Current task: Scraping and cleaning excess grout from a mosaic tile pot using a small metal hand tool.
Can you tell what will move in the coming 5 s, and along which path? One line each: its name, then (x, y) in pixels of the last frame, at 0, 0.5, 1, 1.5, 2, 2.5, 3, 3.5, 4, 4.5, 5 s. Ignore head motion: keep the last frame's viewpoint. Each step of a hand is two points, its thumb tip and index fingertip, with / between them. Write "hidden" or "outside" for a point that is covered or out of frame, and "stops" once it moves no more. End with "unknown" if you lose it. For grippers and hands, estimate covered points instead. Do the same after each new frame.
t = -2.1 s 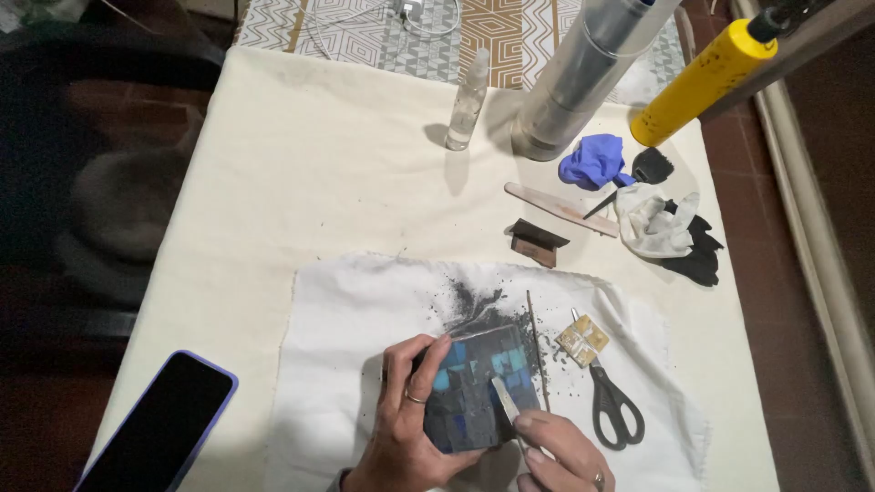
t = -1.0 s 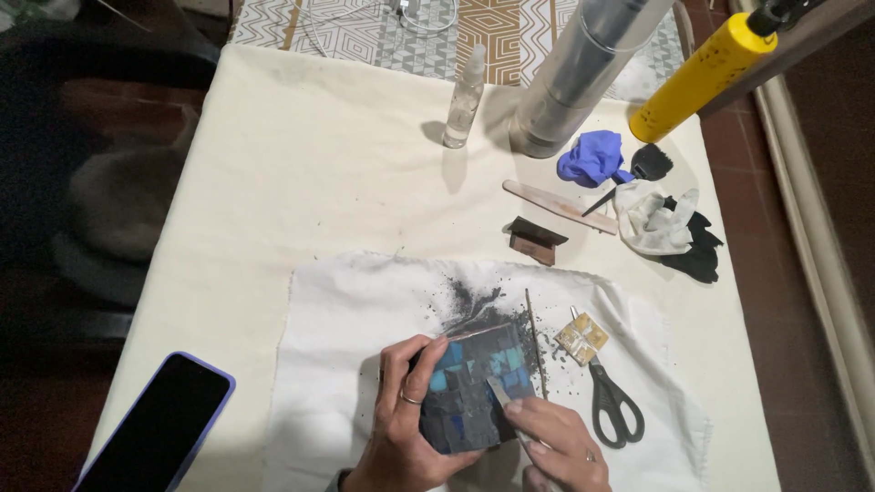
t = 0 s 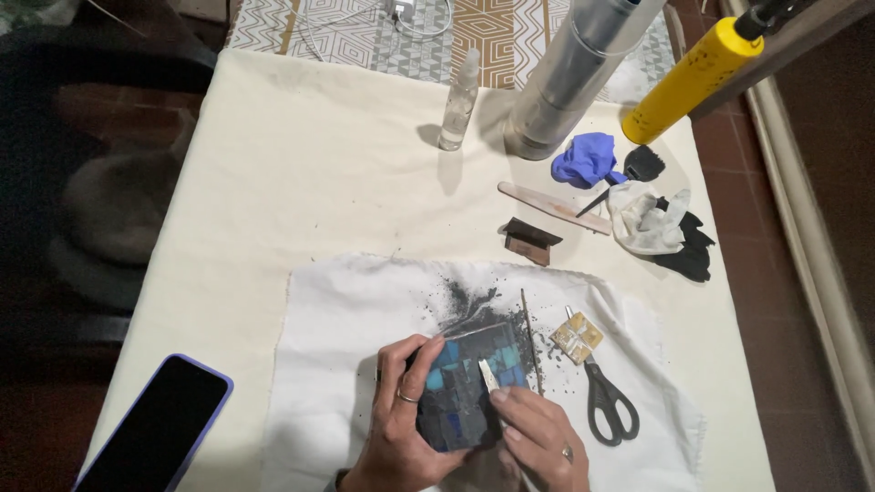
flat metal scraping tool: (506, 409) (501, 407) (498, 408) (497, 423) (498, 425) (497, 432) (498, 428) (498, 427) (499, 421) (504, 429) (509, 438)
left hand: (489, 432)/(444, 340) (482, 430)/(445, 340) (481, 430)/(444, 340) (482, 430)/(444, 339) (466, 423)/(445, 340) (474, 425)/(445, 340) (479, 426)/(444, 338) (473, 428)/(443, 338) (479, 427)/(445, 340) (490, 431)/(444, 338) (487, 439)/(445, 340)
right hand: (495, 446)/(509, 436) (496, 438)/(504, 427) (486, 439)/(499, 430) (490, 448)/(505, 449) (491, 450)/(504, 449) (487, 456)/(492, 453) (491, 455)/(507, 414) (490, 451)/(509, 412) (493, 450)/(508, 445) (505, 452)/(518, 420) (512, 452)/(514, 427)

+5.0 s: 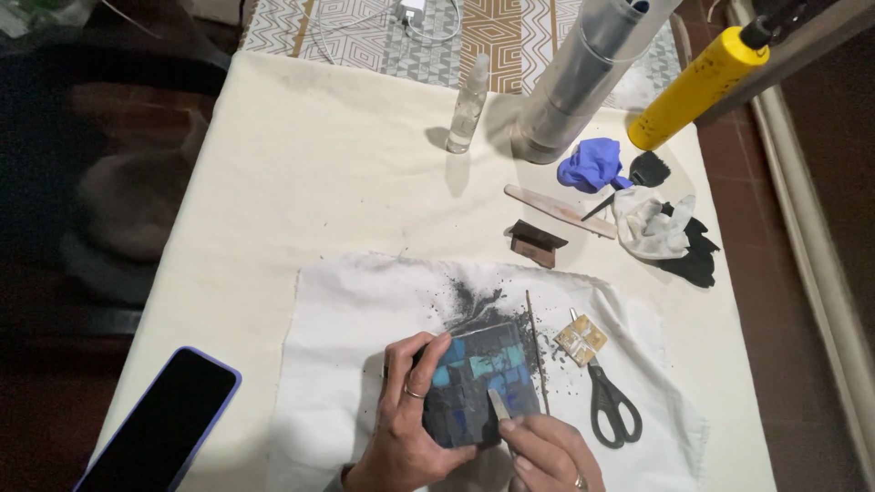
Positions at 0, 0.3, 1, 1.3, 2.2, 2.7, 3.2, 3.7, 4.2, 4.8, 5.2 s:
flat metal scraping tool: (511, 436) (502, 445) (499, 443) (500, 444) (497, 441) (492, 431) (490, 433) (492, 429) (496, 403) (510, 445) (564, 376)
left hand: (489, 436)/(450, 337) (473, 426)/(452, 336) (479, 424)/(451, 335) (475, 428)/(451, 336) (483, 425)/(451, 333) (482, 425)/(451, 334) (477, 423)/(450, 335) (477, 421)/(452, 335) (479, 425)/(453, 335) (490, 426)/(449, 333) (500, 438)/(439, 330)
right hand: (514, 450)/(516, 425) (517, 459)/(506, 443) (497, 456)/(503, 435) (507, 469)/(498, 465) (494, 463)/(503, 436) (476, 463)/(492, 446) (474, 455)/(492, 455) (470, 457)/(485, 456) (472, 443)/(479, 430) (522, 474)/(512, 465) (591, 360)/(594, 342)

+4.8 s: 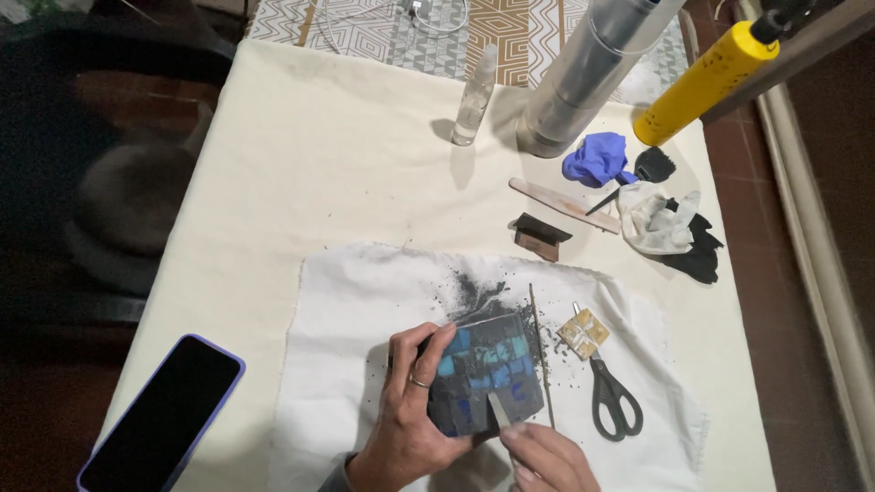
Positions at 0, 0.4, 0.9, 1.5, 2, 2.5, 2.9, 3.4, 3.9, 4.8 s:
blue mosaic tile pot: (480, 374) (478, 376) (476, 374) (475, 375) (486, 374) (450, 328) (492, 371) (484, 383) stops
flat metal scraping tool: (511, 437) (567, 369) (563, 366) (565, 361) (581, 360) (661, 366) (646, 376) (521, 440) (522, 426) (572, 350)
left hand: (492, 418)/(453, 325) (502, 430)/(443, 322) (506, 435)/(446, 323) (508, 429)/(449, 324) (490, 426)/(455, 320) (480, 361)/(535, 276) (504, 414)/(463, 331) (496, 435)/(470, 334) stops
right hand: (523, 466)/(513, 457) (594, 353)/(597, 336) (574, 351)/(581, 328) (586, 343)/(583, 329) (614, 345)/(618, 333) (687, 352)/(700, 347) (657, 385)/(646, 357) (531, 467)/(527, 455) (513, 453)/(520, 449) (598, 342)/(596, 326)

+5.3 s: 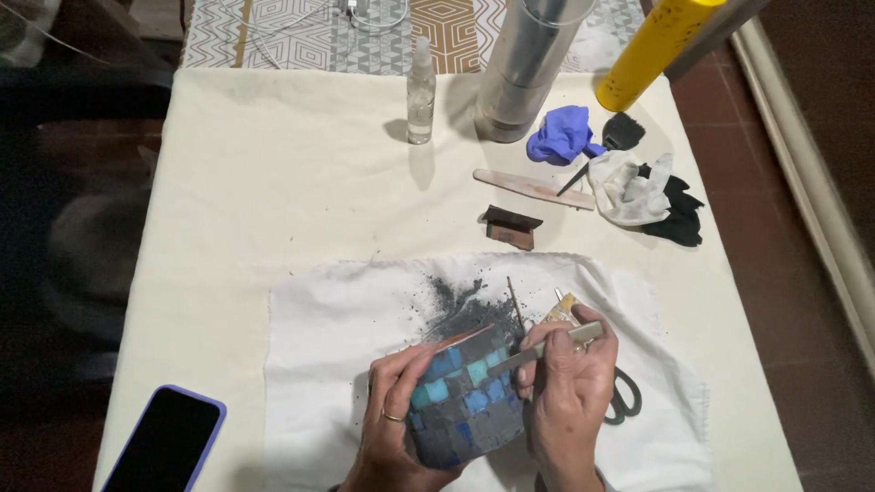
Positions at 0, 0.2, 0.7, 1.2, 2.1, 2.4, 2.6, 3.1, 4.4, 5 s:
blue mosaic tile pot: (459, 396) (460, 397) (462, 397) (458, 397) (458, 395) (463, 393) (469, 388) (474, 387) stops
flat metal scraping tool: (545, 348) (543, 351) (542, 359) (536, 355) (537, 355) (546, 351) (540, 320) (518, 298) (524, 294) (511, 317)
left hand: (478, 437)/(431, 351) (479, 435)/(429, 354) (484, 434)/(432, 356) (482, 433)/(430, 356) (482, 433)/(430, 356) (478, 425)/(435, 347) (483, 431)/(449, 338) (491, 435)/(467, 333) stops
right hand: (559, 335)/(572, 309) (556, 335)/(575, 309) (554, 345)/(574, 324) (543, 344)/(565, 318) (544, 342)/(565, 318) (559, 337)/(582, 317) (560, 299)/(571, 261) (529, 267)/(509, 263) (536, 266)/(522, 266) (509, 290)/(500, 292)

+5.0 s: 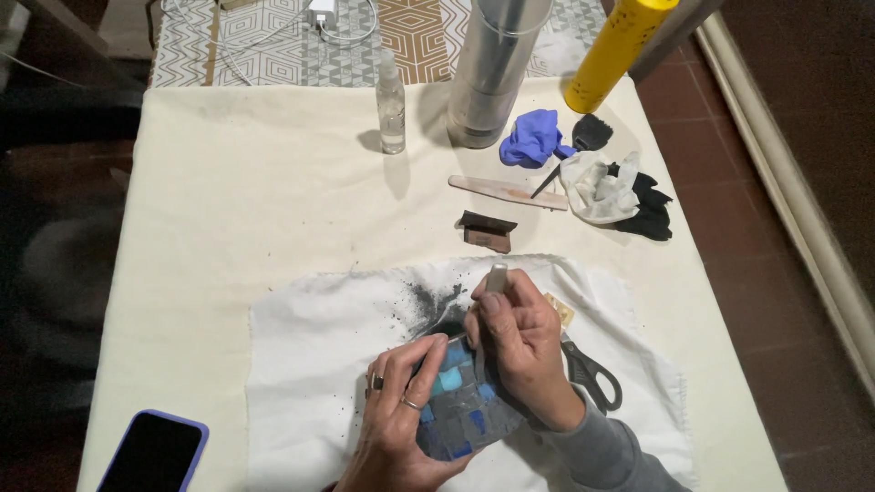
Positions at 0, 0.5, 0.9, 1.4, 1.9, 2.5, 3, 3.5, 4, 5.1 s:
right hand: (484, 299)/(475, 301) (486, 297)/(480, 296) (506, 289)/(499, 283) (492, 306)/(488, 298) (488, 301)/(485, 297) (482, 305)/(474, 299) (483, 301)/(477, 297) (488, 299)/(481, 292) (484, 297)/(474, 298) (481, 305)/(470, 303)

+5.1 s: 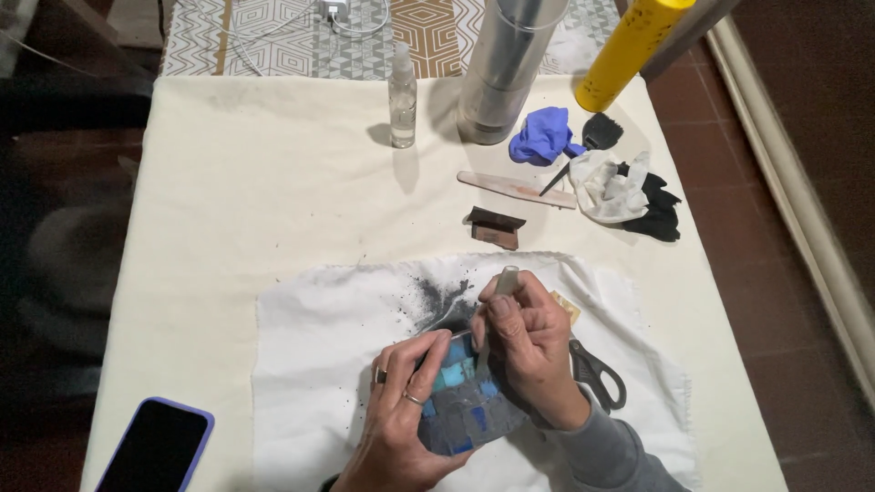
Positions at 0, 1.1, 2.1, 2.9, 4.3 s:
blue mosaic tile pot: (461, 392) (448, 367) (438, 386) (437, 382) (448, 379)
flat metal scraping tool: (494, 323) (594, 318) (498, 313) (500, 315) (517, 329)
left hand: (477, 434)/(450, 335) (457, 410)/(464, 309) (481, 418)/(409, 344) (474, 419)/(405, 342) (473, 416)/(406, 344)
right hand: (494, 300)/(482, 299) (613, 296)/(602, 287) (491, 307)/(510, 277) (495, 311)/(512, 285) (513, 323)/(527, 280)

